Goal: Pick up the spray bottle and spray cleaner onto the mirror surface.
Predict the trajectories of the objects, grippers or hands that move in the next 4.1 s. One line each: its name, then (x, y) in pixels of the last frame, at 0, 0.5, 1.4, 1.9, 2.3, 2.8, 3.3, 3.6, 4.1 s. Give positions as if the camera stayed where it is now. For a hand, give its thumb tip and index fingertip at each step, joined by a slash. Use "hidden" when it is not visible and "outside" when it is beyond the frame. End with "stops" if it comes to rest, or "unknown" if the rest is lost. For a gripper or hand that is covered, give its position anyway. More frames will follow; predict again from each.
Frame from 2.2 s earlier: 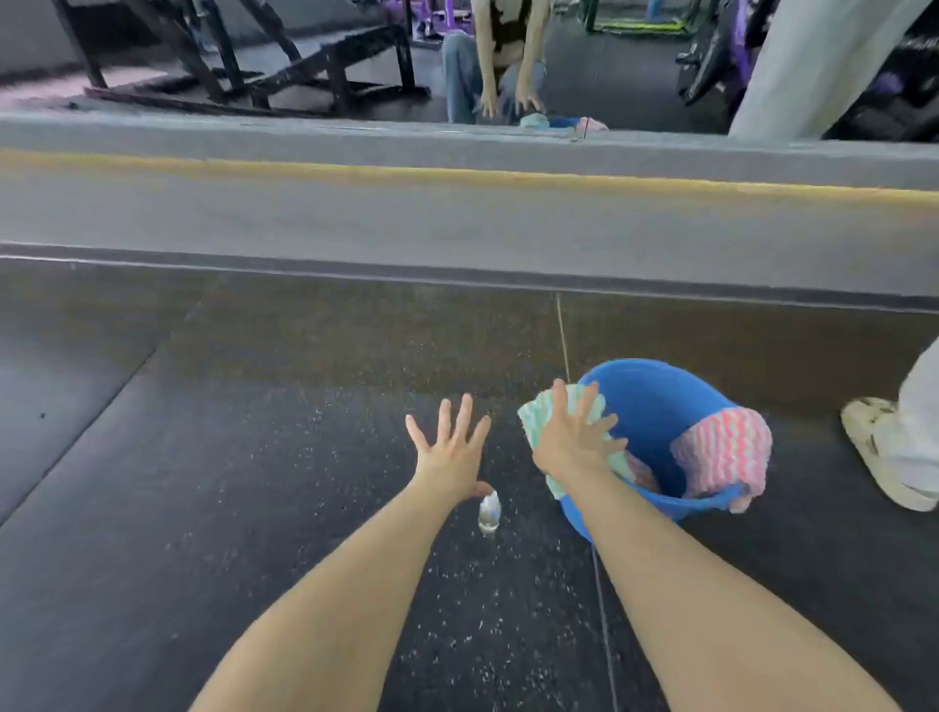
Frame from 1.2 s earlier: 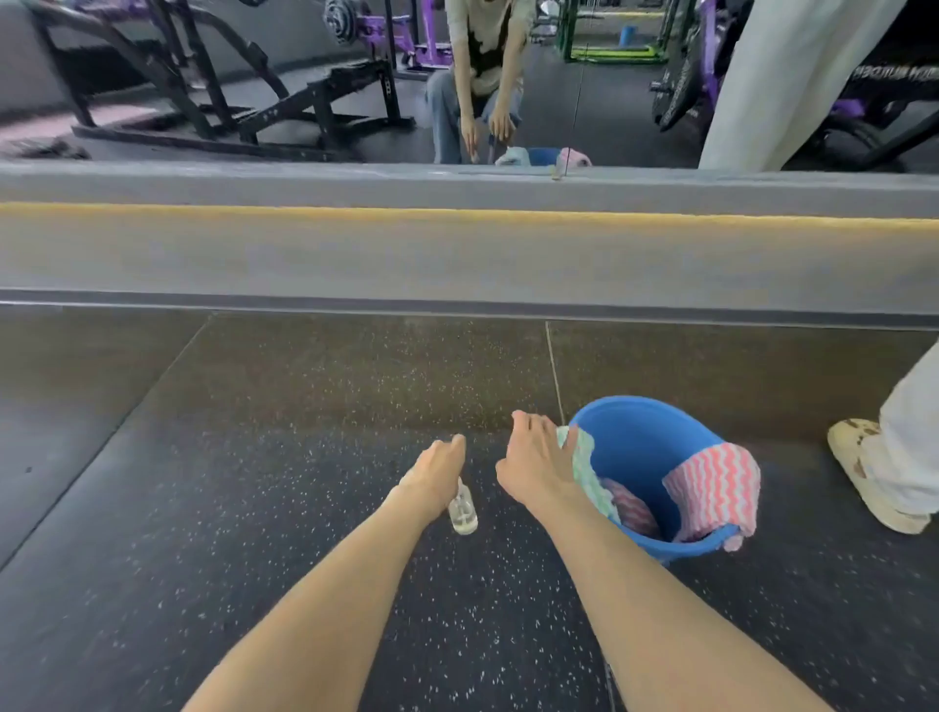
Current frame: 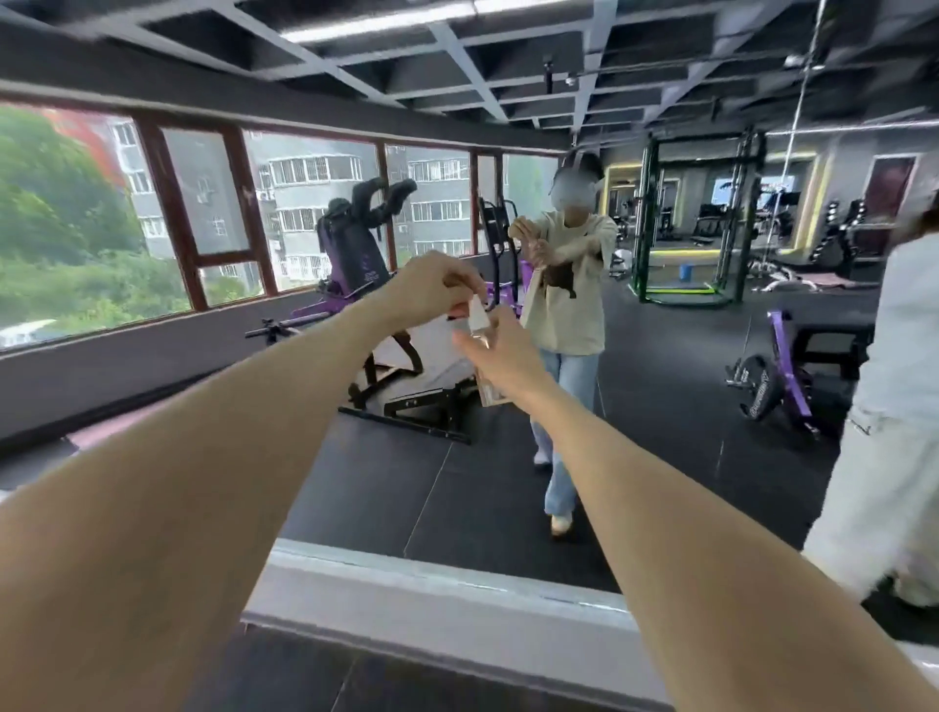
small clear spray bottle: (484, 352) (549, 186) (575, 85) (545, 93) (497, 113) (472, 259) (448, 325) (383, 273) (262, 175)
left hand: (466, 294)/(481, 299) (553, 164)/(543, 173) (525, 87)/(526, 66) (492, 109)/(477, 81) (450, 134)/(433, 112) (425, 254)/(420, 232) (391, 326)/(383, 310) (329, 297)/(326, 282) (205, 203)/(202, 181)
right hand: (451, 337)/(476, 331) (531, 192)/(565, 143) (572, 99)/(587, 57) (541, 103)/(548, 66) (495, 126)/(496, 92) (478, 271)/(464, 240) (457, 342)/(447, 320) (393, 289)/(382, 263) (271, 180)/(268, 144)

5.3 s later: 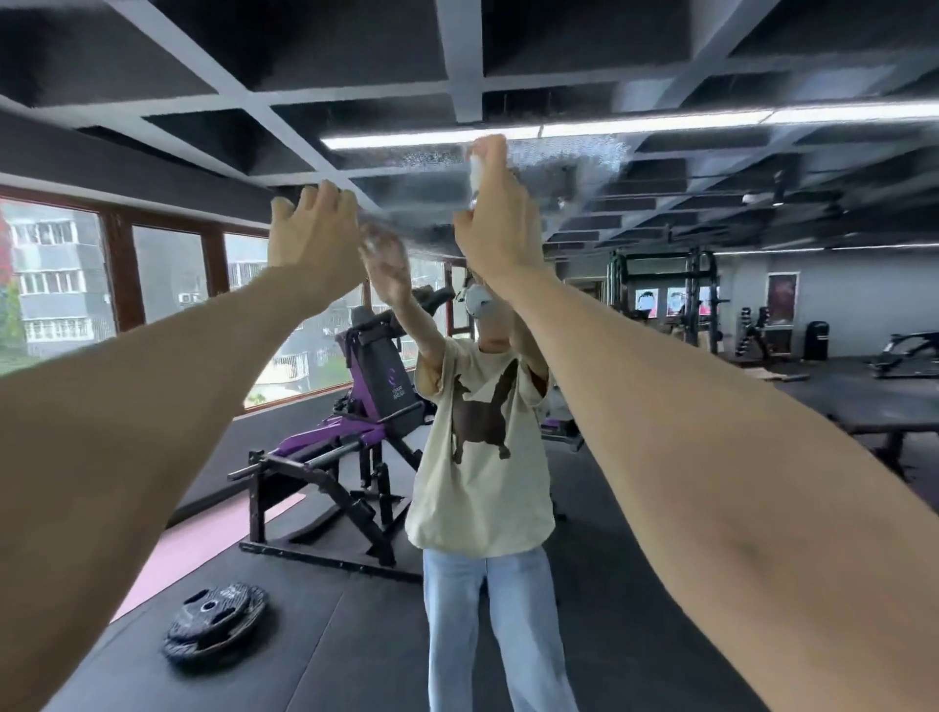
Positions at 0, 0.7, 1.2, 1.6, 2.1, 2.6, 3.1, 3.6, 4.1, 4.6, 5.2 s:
small clear spray bottle: (475, 183) (254, 209) (49, 212) outside (92, 652) outside (79, 515) outside outside outside outside
left hand: (339, 241)/(335, 200) (104, 265)/(116, 227) outside outside outside outside outside outside outside outside outside
right hand: (469, 204)/(476, 148) (257, 225)/(238, 162) (49, 233)/(35, 189) outside (75, 672)/(103, 607) outside (61, 532)/(93, 483) outside outside outside outside

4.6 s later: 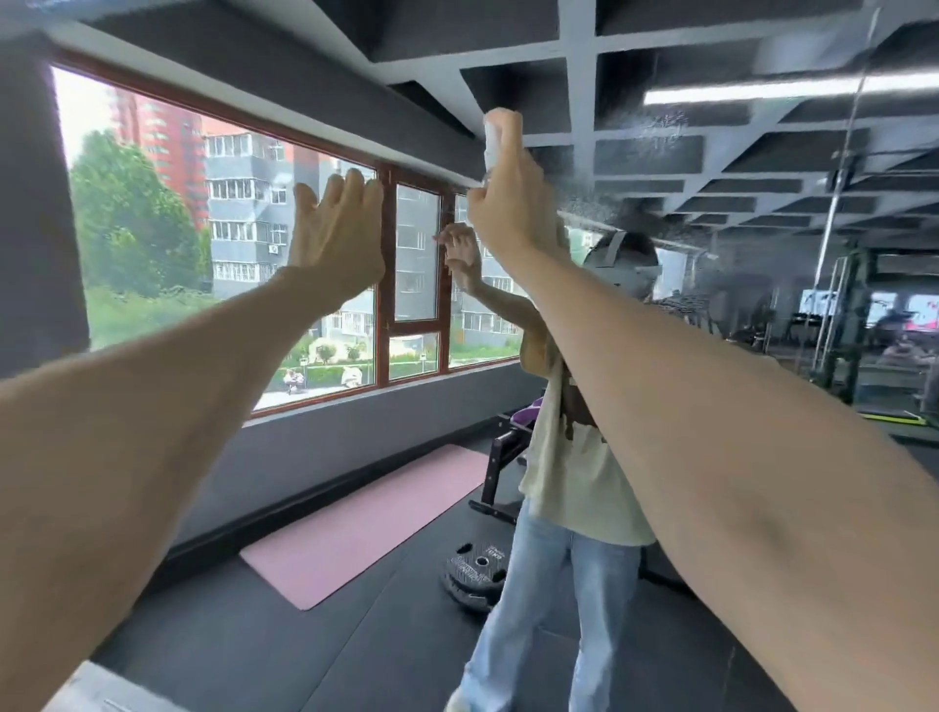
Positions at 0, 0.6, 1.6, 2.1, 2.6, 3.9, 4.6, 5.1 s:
small clear spray bottle: (491, 154) (234, 164) (35, 180) outside hidden (185, 454) (437, 587) outside
left hand: (352, 238)/(364, 194) (130, 218)/(140, 188) outside outside outside (60, 400)/(94, 372) (344, 487)/(371, 464) (644, 549)/(685, 526)
right hand: (490, 190)/(489, 121) (240, 188)/(227, 144) (47, 203)/(25, 165) outside outside (172, 462)/(195, 446) (421, 602)/(451, 564) outside

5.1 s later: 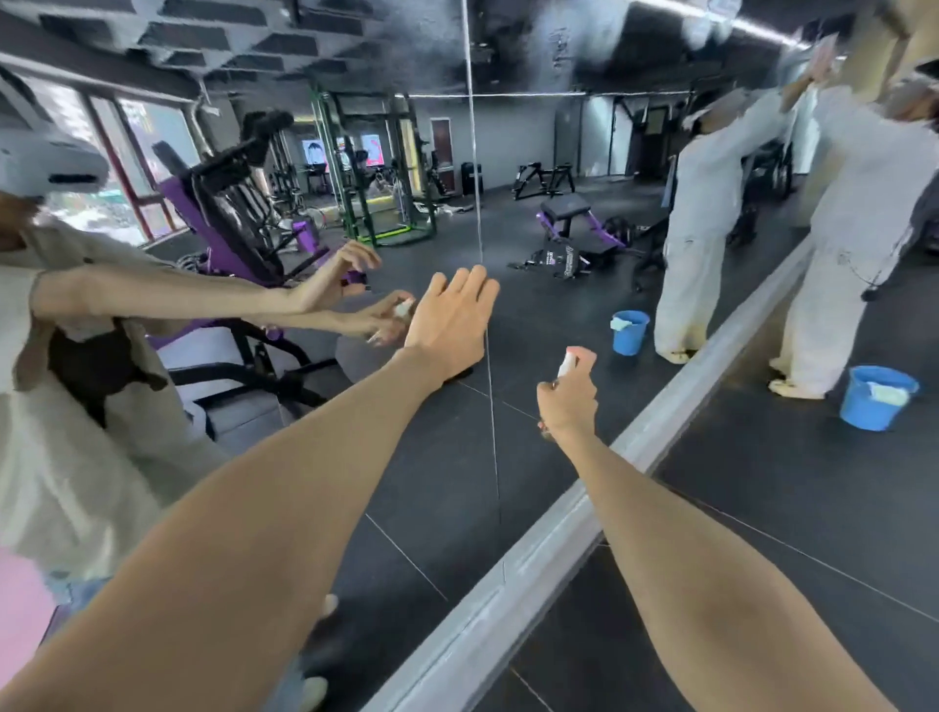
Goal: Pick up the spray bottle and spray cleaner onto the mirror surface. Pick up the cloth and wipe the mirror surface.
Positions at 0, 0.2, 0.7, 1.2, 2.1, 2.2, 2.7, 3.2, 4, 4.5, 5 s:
small clear spray bottle: (563, 373) (624, 341) (742, 297) (842, 273) outside outside (936, 269) outside (895, 425) (898, 430) (908, 419)
left hand: (470, 318)/(484, 283) (538, 295)/(548, 268) (695, 260)/(699, 241) (806, 234)/(810, 223) (933, 240)/(932, 233) (924, 240)/(923, 234) (909, 250)/(899, 246) (922, 308)/(908, 302) (884, 407)/(872, 397) (882, 405)/(872, 399) (880, 392)/(869, 385)
right hand: (556, 389)/(572, 359) (610, 354)/(623, 328) (724, 299)/(734, 288) (825, 272)/(836, 262) outside outside (919, 278)/(910, 275) (934, 330)/(920, 326) (885, 429)/(879, 431) (883, 430)/(870, 427) (884, 395)/(875, 386)

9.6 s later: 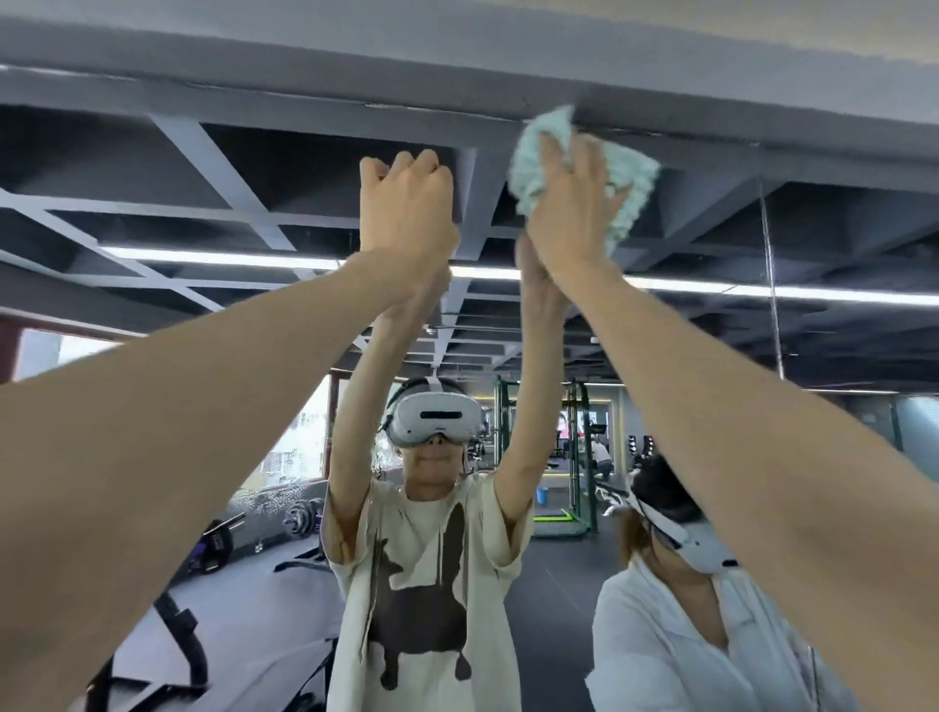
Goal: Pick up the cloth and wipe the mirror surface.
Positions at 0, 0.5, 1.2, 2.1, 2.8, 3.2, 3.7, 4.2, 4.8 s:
mint green cloth: (582, 183) (652, 212) (583, 294) (532, 312) (588, 295) (660, 340) (723, 378) (658, 425) (599, 323)
left hand: (432, 204)/(439, 199) (446, 194)/(436, 176) (445, 226)/(437, 185) (371, 290)/(356, 256) (391, 316)/(399, 278) (412, 351)/(428, 299) (453, 362)/(464, 323) (446, 381)/(456, 338) (394, 364)/(387, 325)
right hand: (552, 196)/(551, 124) (618, 211)/(637, 164) (557, 308)/(553, 252) (507, 341)/(493, 282) (530, 285)/(566, 241) (634, 322)/(660, 280) (699, 358)/(740, 322) (618, 429)/(640, 367) (555, 327)/(576, 268)

